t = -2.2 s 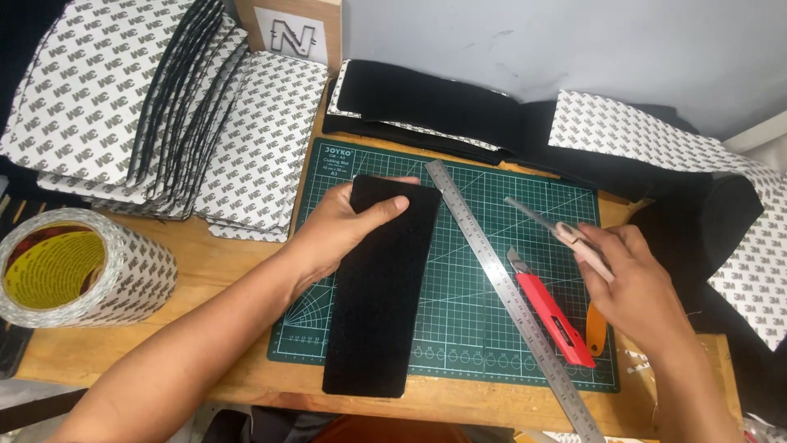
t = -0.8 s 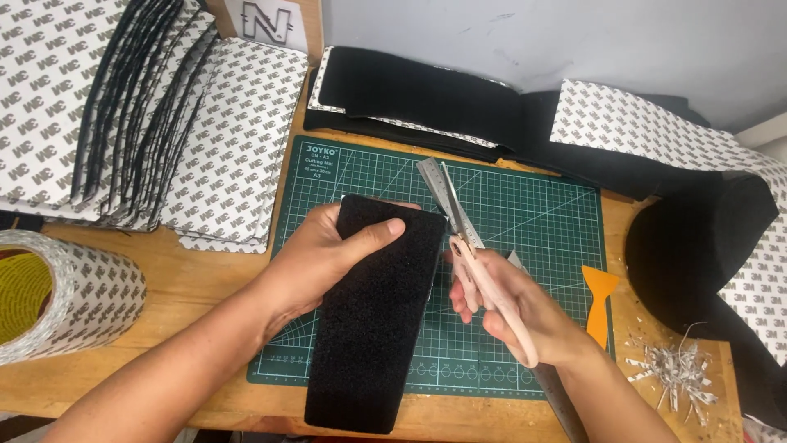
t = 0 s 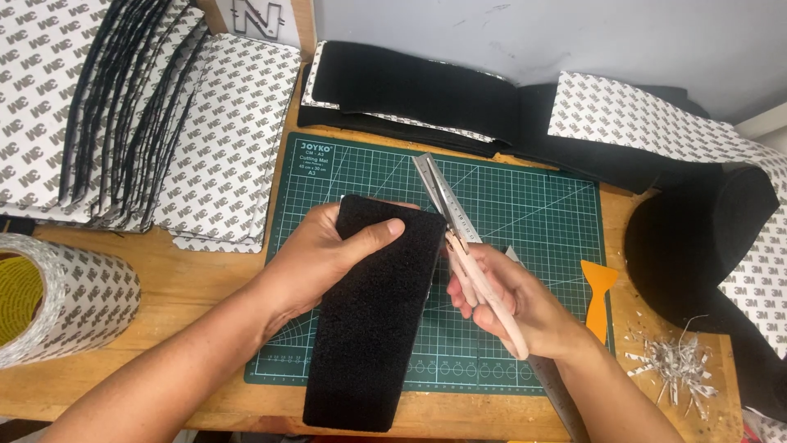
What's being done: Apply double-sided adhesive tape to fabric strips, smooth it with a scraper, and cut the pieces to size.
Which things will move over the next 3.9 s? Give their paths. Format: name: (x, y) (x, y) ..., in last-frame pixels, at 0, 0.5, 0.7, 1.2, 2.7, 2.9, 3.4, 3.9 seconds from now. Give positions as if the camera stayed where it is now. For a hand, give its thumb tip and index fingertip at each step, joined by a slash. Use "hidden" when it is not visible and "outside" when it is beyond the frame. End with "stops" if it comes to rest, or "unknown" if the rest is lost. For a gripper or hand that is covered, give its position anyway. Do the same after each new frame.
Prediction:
black fabric strip with white tape backing: (371, 313) (371, 313) (370, 313) (367, 313) (372, 322) (361, 299) (341, 273) (340, 273)
pink-handled scissors: (460, 245) (460, 244) (460, 245) (465, 240) (518, 231) (505, 237) (492, 266) (483, 271)
left hand: (402, 228)/(416, 214) (406, 225)/(410, 214) (408, 225)/(411, 216) (406, 226)/(410, 214) (442, 268)/(451, 270) (447, 267)/(447, 263) (440, 253)/(430, 248) (443, 258)/(431, 254)
right hand: (474, 317)/(450, 260) (472, 311)/(448, 269) (473, 310)/(450, 268) (475, 292)/(459, 268) (485, 290)/(497, 242) (481, 296)/(484, 255) (502, 326)/(486, 284) (497, 333)/(477, 290)

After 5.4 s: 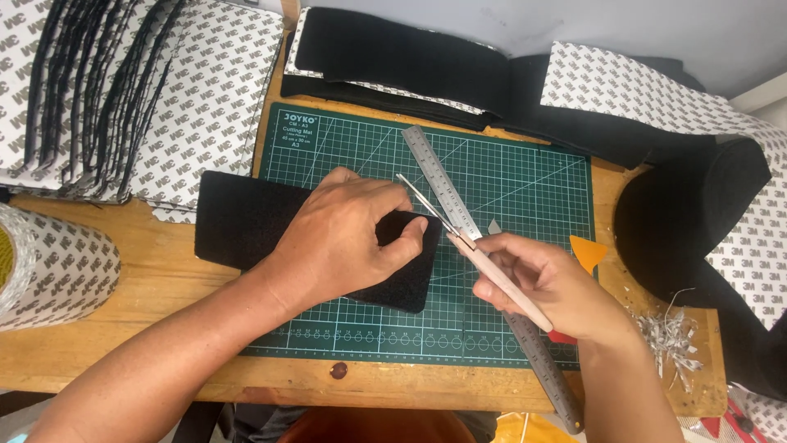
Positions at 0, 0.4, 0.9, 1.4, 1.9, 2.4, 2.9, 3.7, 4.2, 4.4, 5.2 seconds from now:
black fabric strip with white tape backing: (316, 239) (346, 258) (443, 200) (422, 237) (424, 301) (388, 269) (377, 259) (379, 262) (377, 260) (373, 259) (353, 279)
pink-handled scissors: (466, 244) (475, 230) (594, 174) (551, 219) (517, 202) (517, 194) (487, 219) (483, 217) (484, 214) (498, 199) (482, 216)
left hand: (419, 225)/(409, 225) (443, 265)/(442, 256) (374, 143)/(315, 92) (353, 139)/(353, 141) (418, 208)/(430, 204) (418, 200)/(431, 183) (413, 189)/(420, 171) (417, 196)/(423, 184) (415, 193)/(424, 184) (412, 199)/(423, 187) (407, 209)/(415, 214)
right hand: (475, 290)/(465, 264) (464, 278)/(461, 238) (530, 226)/(558, 190) (528, 282)/(513, 236) (472, 253)/(488, 212) (485, 254)/(487, 213) (477, 278)/(469, 244) (474, 275)/(471, 238) (477, 268)/(471, 240) (489, 248)/(481, 230) (464, 277)/(473, 232)

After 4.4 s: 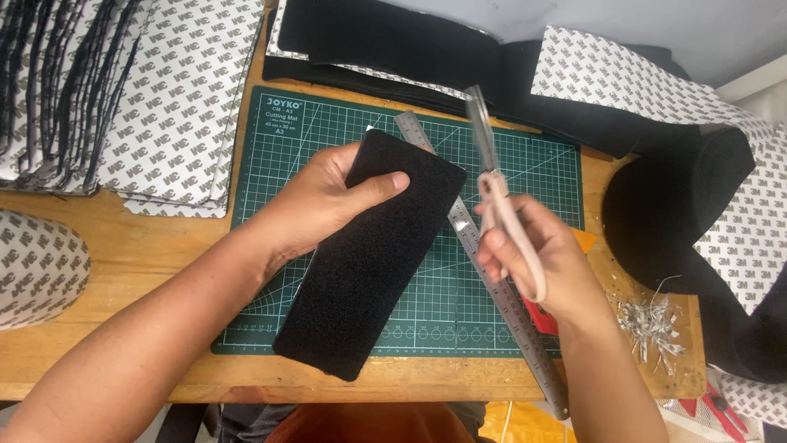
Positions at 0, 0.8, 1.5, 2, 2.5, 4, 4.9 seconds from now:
black fabric strip with white tape backing: (368, 252) (346, 273) (312, 250) stops
pink-handled scissors: (494, 188) (478, 206) (466, 235) (465, 239) (459, 234) stops
left hand: (408, 189)/(419, 176) (401, 200)/(410, 205) (415, 215)/(401, 213) stops
right hand: (485, 239)/(476, 220) (460, 268)/(468, 223) (473, 293)/(460, 251) (473, 292)/(461, 258) (463, 287)/(453, 252) stops

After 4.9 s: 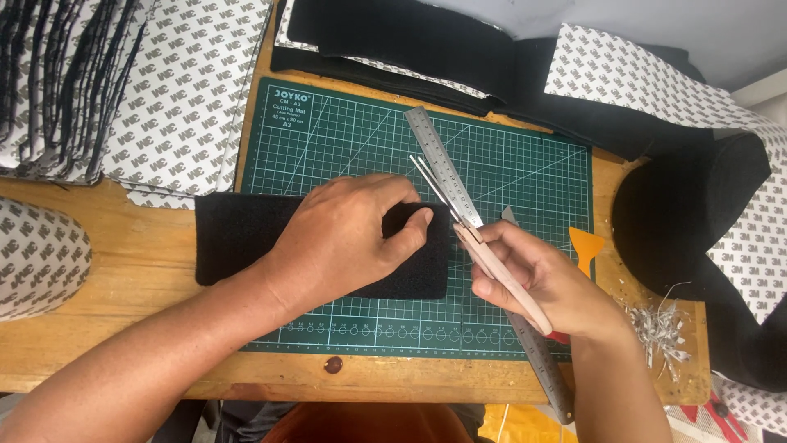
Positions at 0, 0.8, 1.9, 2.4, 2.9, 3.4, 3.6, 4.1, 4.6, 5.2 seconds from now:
black fabric strip with white tape backing: (321, 246) (321, 250) (321, 252) (321, 252) (321, 252) (322, 250) (335, 249) (394, 245) (436, 223) (466, 206)
pink-handled scissors: (469, 236) (475, 242) (474, 246) (474, 246) (475, 244) (557, 191) (561, 193) (552, 192) stops
left hand: (426, 216)/(412, 213) (428, 227)/(413, 220) (431, 235)/(414, 235) (431, 235)/(413, 235) (432, 235)/(416, 233) (429, 225)/(417, 224) (426, 214)/(420, 221) (404, 160)/(411, 159) (401, 161)/(417, 138) (417, 194)/(427, 168)
right hand: (474, 287)/(465, 254) (486, 294)/(473, 258) (486, 302)/(471, 264) (485, 303)/(470, 264) (488, 297)/(475, 263) (545, 232)/(567, 211) (559, 238)/(570, 212) (563, 225)/(587, 190) (479, 246)/(495, 175) (508, 220)/(516, 184)

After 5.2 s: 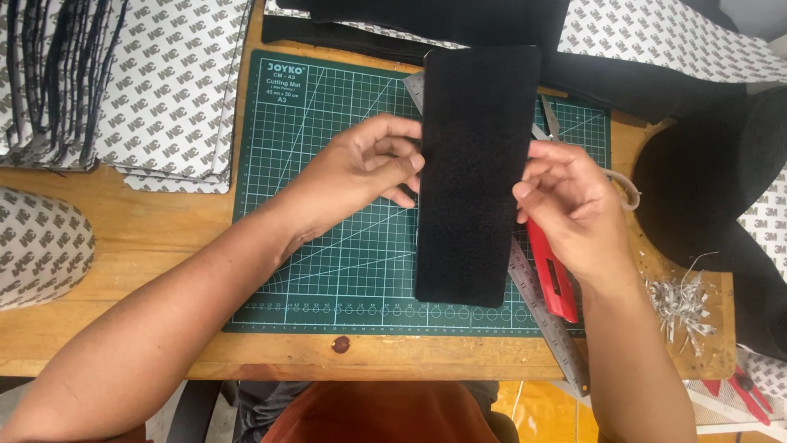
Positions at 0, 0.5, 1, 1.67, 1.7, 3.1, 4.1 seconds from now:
black fabric strip with white tape backing: (472, 176) (477, 170) (468, 165) (462, 165) (462, 165) (432, 192) (406, 217)
left hand: (419, 166)/(429, 137) (433, 185)/(437, 170) (433, 178)/(430, 166) (428, 159)/(419, 164) (427, 159)/(418, 164) (398, 118)/(422, 151) (396, 173)/(391, 136)
right hand: (518, 190)/(526, 151) (527, 177)/(537, 144) (505, 200)/(520, 145) (497, 205)/(518, 137) (497, 205)/(518, 137) (492, 225)/(485, 178) (601, 205)/(604, 207)

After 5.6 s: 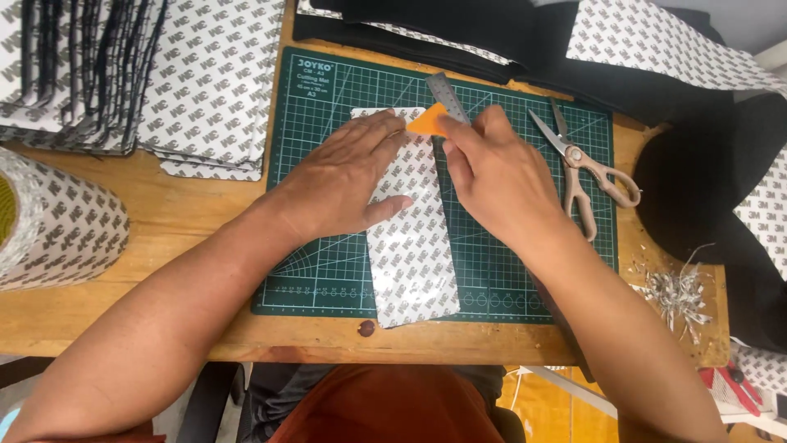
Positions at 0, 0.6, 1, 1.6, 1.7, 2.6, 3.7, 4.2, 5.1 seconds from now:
pink-handled scissors: (574, 158) (574, 158) (574, 158) (574, 158) (574, 158) (574, 158) (574, 158) (576, 157) (470, 195)
orange plastic scraper: (430, 123) (433, 148) (437, 169) (449, 213) (451, 221) (471, 297) (651, 224) (672, 261) (672, 261)
left hand: (409, 203)/(409, 134) (409, 204)/(407, 131) (409, 185)/(405, 134) (414, 192)/(407, 134) (413, 192)/(406, 133) (412, 192)/(405, 131) (414, 187)/(416, 139) (420, 167)/(402, 164) (453, 228)/(463, 210)
right hand: (453, 151)/(440, 120) (450, 175)/(443, 145) (453, 199)/(448, 164) (465, 252)/(457, 211) (469, 260)/(460, 221) (487, 348)/(475, 307) (610, 253)/(629, 232) (566, 185)/(581, 182) (501, 225)/(475, 221)

